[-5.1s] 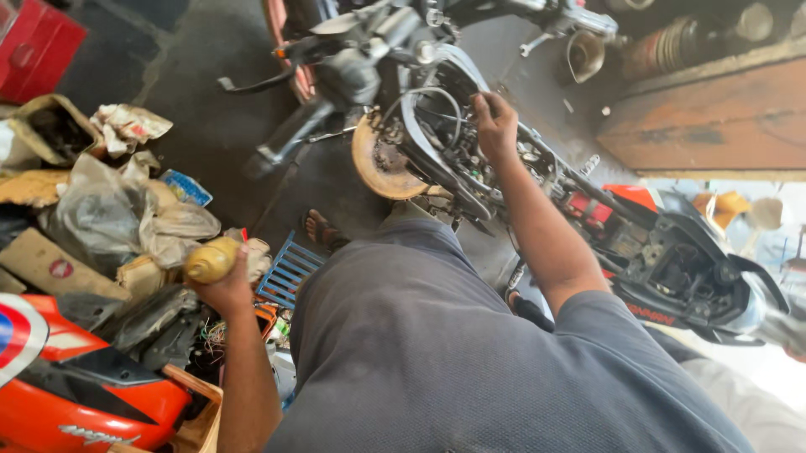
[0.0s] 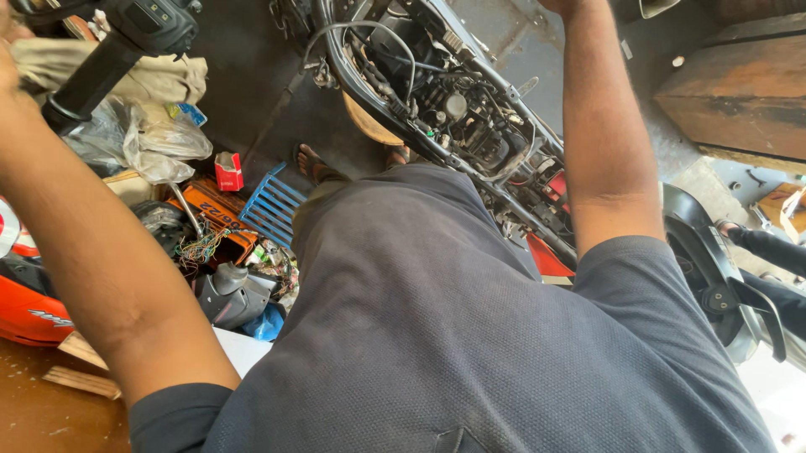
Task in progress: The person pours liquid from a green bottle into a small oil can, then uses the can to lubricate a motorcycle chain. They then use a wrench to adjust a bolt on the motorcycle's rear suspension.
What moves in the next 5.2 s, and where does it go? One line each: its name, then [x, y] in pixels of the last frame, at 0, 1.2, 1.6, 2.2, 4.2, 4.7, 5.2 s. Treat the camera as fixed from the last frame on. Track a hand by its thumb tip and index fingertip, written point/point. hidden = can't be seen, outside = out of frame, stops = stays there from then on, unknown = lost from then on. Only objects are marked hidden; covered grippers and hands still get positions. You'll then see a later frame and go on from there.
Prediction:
yellow oil can: [4, 18] outside outside outside outside outside [55, 14]
left hand: [56, 8]/[50, 9] outside [102, 8]/outside [129, 4]/outside [97, 6]/outside [109, 2]/outside [116, 41]/[72, 13]

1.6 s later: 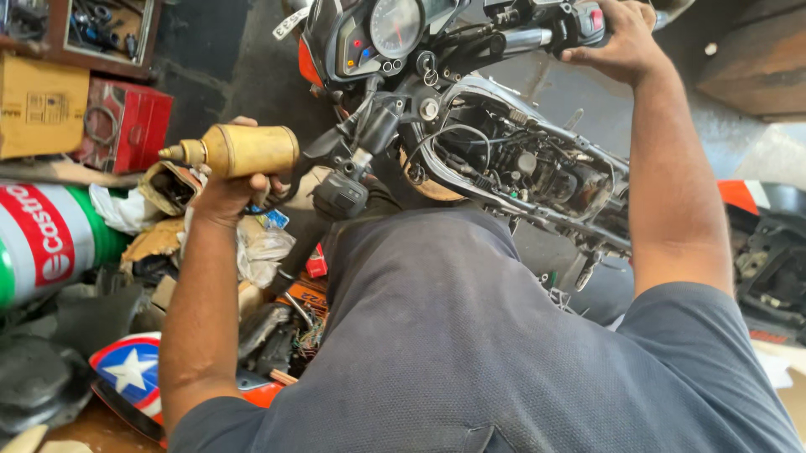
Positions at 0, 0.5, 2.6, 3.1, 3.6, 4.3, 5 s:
yellow oil can: [246, 150] [261, 142] [215, 167] [217, 168] [205, 184] [88, 225] [6, 126]
left hand: [262, 181]/[250, 125] [282, 174]/[260, 115] [257, 180]/[200, 146] [259, 173]/[202, 148] [247, 191]/[216, 180] [121, 232]/[76, 208] [39, 126]/outside

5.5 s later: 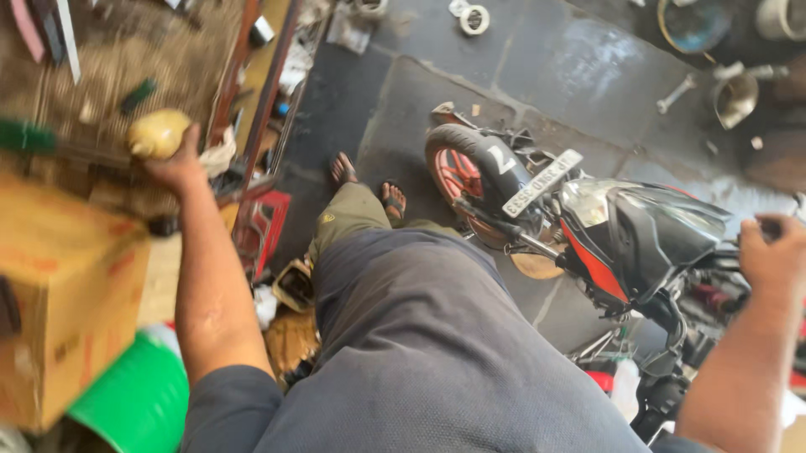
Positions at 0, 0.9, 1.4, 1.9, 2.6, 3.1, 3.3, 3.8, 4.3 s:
yellow oil can: [159, 133] [165, 117] hidden hidden hidden hidden hidden hidden hidden
beige cleaning rag: hidden hidden outside outside outside outside [752, 150] stops
left hand: [199, 109]/[124, 113] [274, 90]/[261, 117] outside outside outside outside outside/[788, 60] [636, 197]/[630, 205] [640, 208]/[638, 213]
right hand: [739, 226]/[749, 222] [489, 189]/[495, 185] [754, 154]/[771, 158] unknown

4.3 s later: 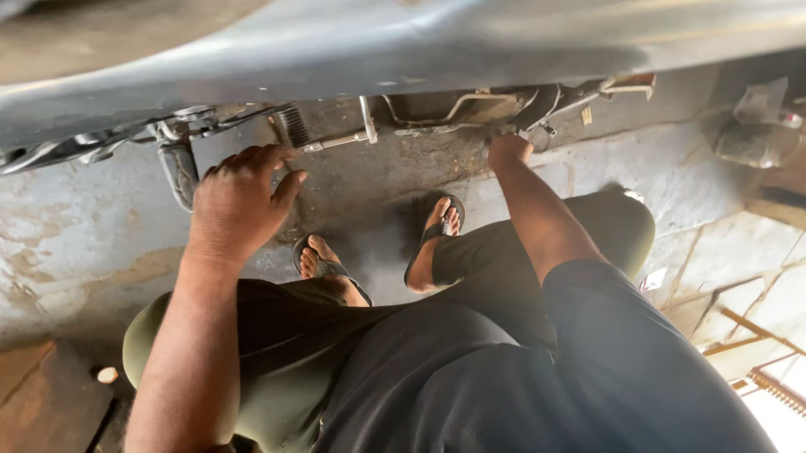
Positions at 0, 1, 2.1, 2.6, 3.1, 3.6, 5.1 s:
kick-start lever with ribbed rubber grip: hidden hidden [300, 153] [352, 228] [311, 238] [323, 229] [327, 214]
metal bracket with hooked end: [582, 98] hidden [449, 191] stops
left hand: [305, 169]/[290, 156] [364, 186]/[355, 145] [313, 130]/[310, 164] [369, 179]/[358, 201] [343, 181]/[331, 210] [362, 189]/[348, 212] [364, 161]/[345, 163]
right hand: [487, 148]/[495, 135] [394, 176]/[408, 153] [376, 169]/[377, 155] [375, 114]/[356, 90] [301, 123]/[301, 105] [307, 121]/[311, 106] [340, 143]/[311, 109]

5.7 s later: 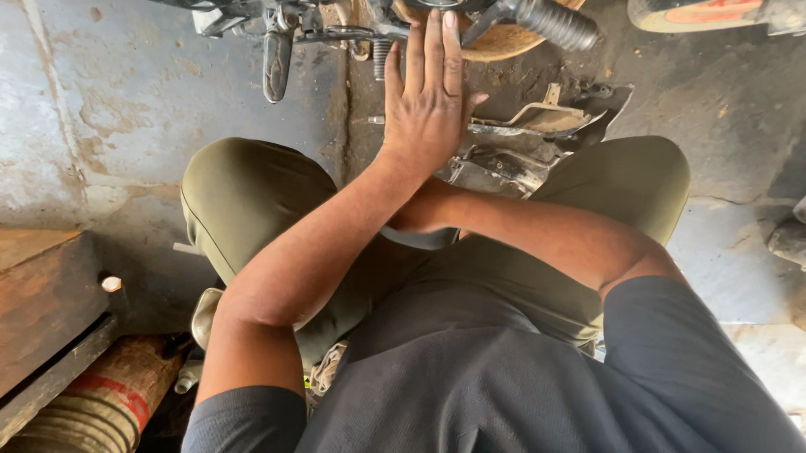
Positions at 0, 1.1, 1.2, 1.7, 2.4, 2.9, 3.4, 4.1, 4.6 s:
tan basin of nuts and bolts: [504, 33] [504, 33] [504, 33] [510, 50] [521, 58] [519, 63] [537, 33] stops
left hand: [479, 87]/[437, 20] [322, 3]/[336, 7] outside outside outside [286, 1]/[299, 5] [380, 90]/[374, 81] [422, 115]/[416, 96] outside
right hand: [377, 220]/[375, 203] [520, 29]/[514, 34] [486, 106]/[479, 83] [484, 118]/[484, 98] [478, 44]/[478, 39] [478, 31]/[485, 37] [415, 106]/[415, 132] [422, 126]/[413, 134] [411, 136]/[401, 131]

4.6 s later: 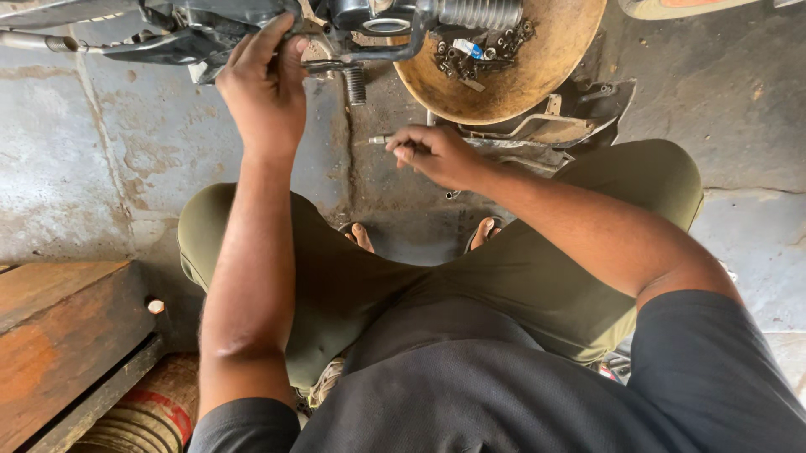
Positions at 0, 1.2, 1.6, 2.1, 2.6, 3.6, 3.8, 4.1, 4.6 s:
beige cleaning rag: [326, 380] [325, 363] [411, 147] [413, 133] [435, 200] [423, 174] [408, 112] [413, 122] [418, 155]
small metal bolt: hidden [267, 174] [353, 172] hidden hidden hidden hidden hidden [392, 89]
left hand: [305, 32]/[299, 14] [232, 146]/[239, 185] [332, 176]/[325, 174] [404, 122]/[410, 155] [423, 138]/[410, 140] [389, 99]/[384, 132] [390, 92]/[387, 129] [401, 100]/[395, 130] [409, 111]/[407, 74]
right hand: [398, 155]/[391, 151] [344, 342]/[336, 338] [476, 61]/[456, 68] [431, 143]/[428, 131] [438, 128]/[419, 123] [433, 104]/[422, 81] [419, 137]/[418, 115] [417, 123]/[418, 117] [441, 89]/[423, 92]

